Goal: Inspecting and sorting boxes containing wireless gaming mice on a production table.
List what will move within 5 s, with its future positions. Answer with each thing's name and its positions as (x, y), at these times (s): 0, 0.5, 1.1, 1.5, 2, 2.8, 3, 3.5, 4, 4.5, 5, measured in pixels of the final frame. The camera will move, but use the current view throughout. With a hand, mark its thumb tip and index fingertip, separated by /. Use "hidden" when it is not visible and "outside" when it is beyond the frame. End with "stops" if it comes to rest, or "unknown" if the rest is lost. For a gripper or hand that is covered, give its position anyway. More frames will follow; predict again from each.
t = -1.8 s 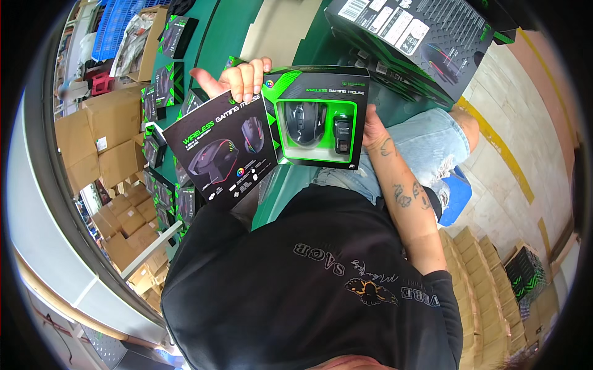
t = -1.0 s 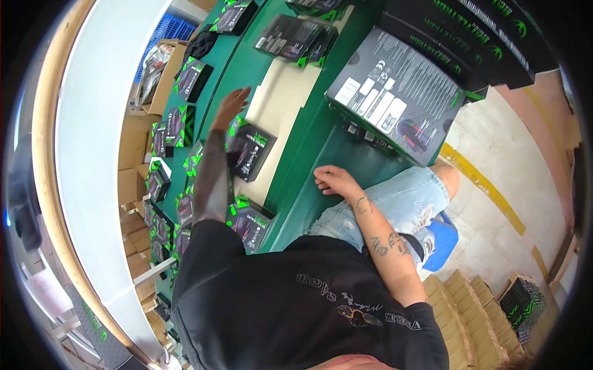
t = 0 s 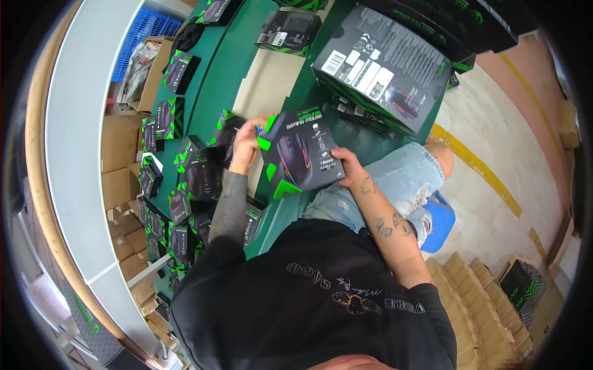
black and green mouse box: (301, 151) (315, 144) (315, 150) (267, 161) (215, 177) stops
black and green mouse box: (287, 32) (287, 32) (287, 32) (287, 32) (287, 32) (288, 32) (303, 27) (291, 109) (349, 179) (349, 181) (327, 197)
left hand: (262, 145)/(269, 121) (289, 106)/(290, 103) (248, 118)/(261, 118) (247, 138)/(251, 129) (262, 57)/(261, 64) (284, 40)/(273, 39) (282, 49)/(278, 37) (257, 100)/(237, 90) (322, 163)/(318, 126) (304, 124)/(302, 114) (312, 147)/(327, 135)
right hand: (336, 147)/(319, 139) (342, 141)/(321, 140) (357, 134)/(323, 137) (317, 149)/(302, 159) (316, 158)/(316, 159) (317, 145)/(317, 148) (312, 144)/(313, 147) (315, 138)/(311, 129) (355, 127)/(326, 124) (351, 126)/(325, 128) (326, 143)/(308, 154)

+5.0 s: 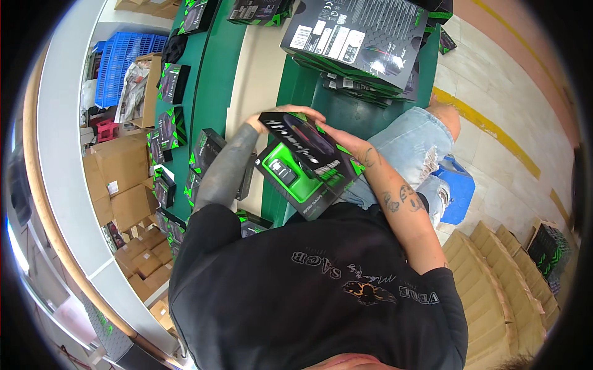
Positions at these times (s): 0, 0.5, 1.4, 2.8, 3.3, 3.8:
black and green mouse box: (309, 166) (288, 127) (247, 108) (198, 124) stops
black and green mouse box: hidden hidden (252, 14) (298, 147) (301, 149) (303, 142)
left hand: (305, 127)/(319, 114) (240, 141)/(255, 128) (239, 126)/(249, 121) (266, 121)/(272, 114) (248, 116)/(272, 121) (231, 111)/(258, 116)
right hand: (319, 121)/(306, 136) (329, 119)/(316, 110) (331, 110)/(321, 115) (327, 119)/(316, 119) (349, 113)/(316, 124) (349, 101)/(318, 111)

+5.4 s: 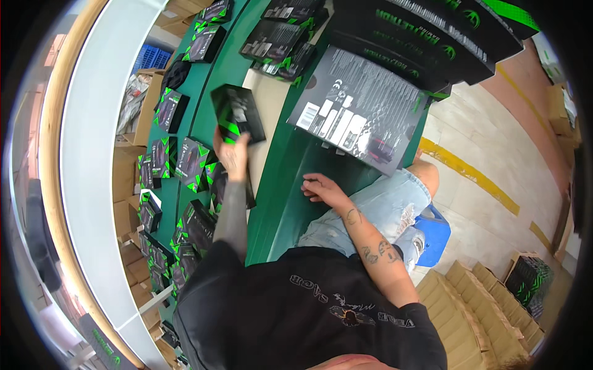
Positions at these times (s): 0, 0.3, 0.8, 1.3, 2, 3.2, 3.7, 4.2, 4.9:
black and green mouse box: (238, 113) (294, 183) (303, 195) (293, 209) (282, 213) (199, 229) hidden hidden hidden
stack of black and green mouse boxes: (359, 109) (359, 109) (359, 109) (359, 109) (359, 109) (359, 106) (304, 161) (207, 175) (214, 188)
left hand: (246, 130)/(226, 119) (319, 235)/(323, 215) (295, 169)/(288, 157) (265, 183)/(297, 167) (267, 160)/(282, 170) (319, 123)/(325, 111) (256, 153)/(262, 144) (158, 164)/(166, 156) (243, 149)/(234, 129)
right hand: (308, 181)/(306, 178) (316, 182)/(304, 176) (330, 166)/(309, 169) (317, 168)/(300, 181) (301, 202)/(294, 192) (416, 125)/(394, 123) (357, 162)/(342, 162) (231, 205)/(249, 166) (274, 212)/(281, 195)

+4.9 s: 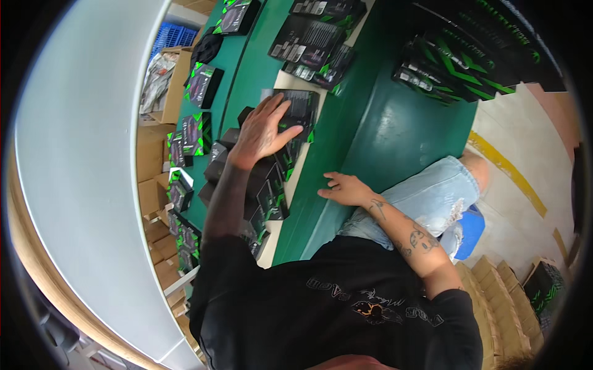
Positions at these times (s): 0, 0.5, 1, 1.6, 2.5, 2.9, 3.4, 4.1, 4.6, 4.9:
stack of black and green mouse boxes: (259, 166) (252, 185) stops
black and green mouse box: (324, 70) (324, 70) (333, 44) (411, 183) (436, 195) (430, 187) (384, 130) (392, 136) stops
black and green mouse box: (306, 42) (306, 42) (306, 42) (306, 42) (306, 42) (306, 42) (306, 42) (318, 55) (341, 60) (338, 59)
left hand: (295, 126)/(284, 104) (326, 56)/(299, 78) (315, 44)/(317, 50) (375, 151)/(380, 144) (357, 88)/(379, 138) (406, 120)/(414, 121) (343, 123)/(337, 118) (303, 64)/(281, 64) (313, 62)/(312, 65) (304, 64)/(306, 65)
right hand: (323, 195)/(330, 176) (373, 162)/(377, 159) (374, 164)/(376, 160) (454, 154)/(423, 140) (459, 165)/(432, 153) (463, 171)/(436, 153) (424, 150)/(426, 134) (395, 175)/(407, 144) (394, 174)/(407, 144) (393, 170)/(406, 144)

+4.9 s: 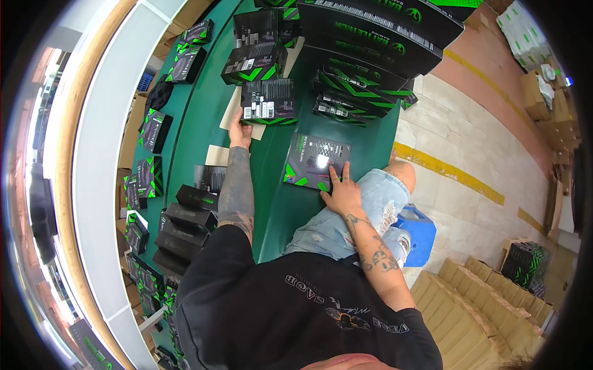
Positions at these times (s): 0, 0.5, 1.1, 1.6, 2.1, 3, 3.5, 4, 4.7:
black and green mouse box: (269, 102) (323, 157) (339, 190) (336, 194) (320, 193) (318, 167) hidden hidden hidden
black and green mouse box: (255, 63) (255, 63) (255, 63) (255, 63) (255, 63) (261, 101) (329, 177) (354, 189) (350, 193)
left hand: (239, 109)/(242, 110) (306, 200)/(316, 192) (339, 158)/(337, 146) (270, 132)/(293, 163) (306, 167)/(309, 157) (246, 110)/(255, 106) (286, 163)/(294, 147) (334, 147)/(340, 141) (326, 161)/(328, 139)
right hand: (325, 194)/(334, 168) (377, 164)/(344, 154) (377, 165)/(350, 162) (383, 180)/(351, 161) (351, 167)/(333, 169) (326, 200)/(339, 173) (371, 166)/(339, 163) (380, 181)/(357, 174) (391, 176)/(358, 170)

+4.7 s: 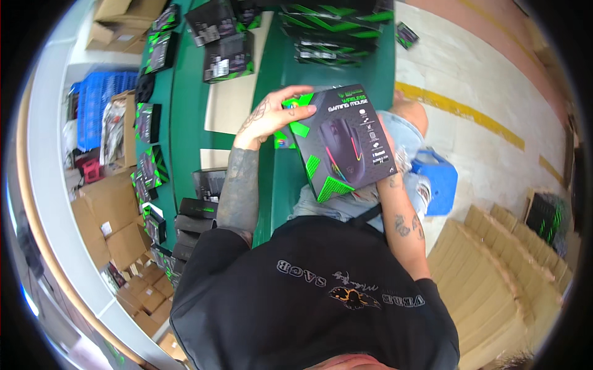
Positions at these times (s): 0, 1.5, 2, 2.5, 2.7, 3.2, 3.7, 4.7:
black and green mouse box: (341, 142) hidden (297, 99) (297, 99) (297, 99) hidden hidden hidden
black and green mouse box: (229, 57) (335, 142) (364, 150) (370, 156) (358, 167) (310, 124) (311, 124) hidden
black and green mouse box: (211, 20) (211, 20) (211, 20) (211, 20) (211, 20) (211, 20) (212, 63) (346, 156)
left hand: (310, 110)/(310, 86) (281, 130)/(296, 125) (364, 124)/(362, 92) (267, 105)/(304, 116) (329, 115)/(337, 92) (225, 107)/(227, 103) (213, 73)/(220, 69) (328, 106)/(322, 78)
right hand: (394, 115)/(355, 113) (397, 119)/(356, 108) (406, 135)/(379, 122) (425, 150)/(393, 133) (421, 138)/(385, 124) (337, 131)/(362, 101) (340, 129)/(357, 107) (397, 140)/(373, 115)

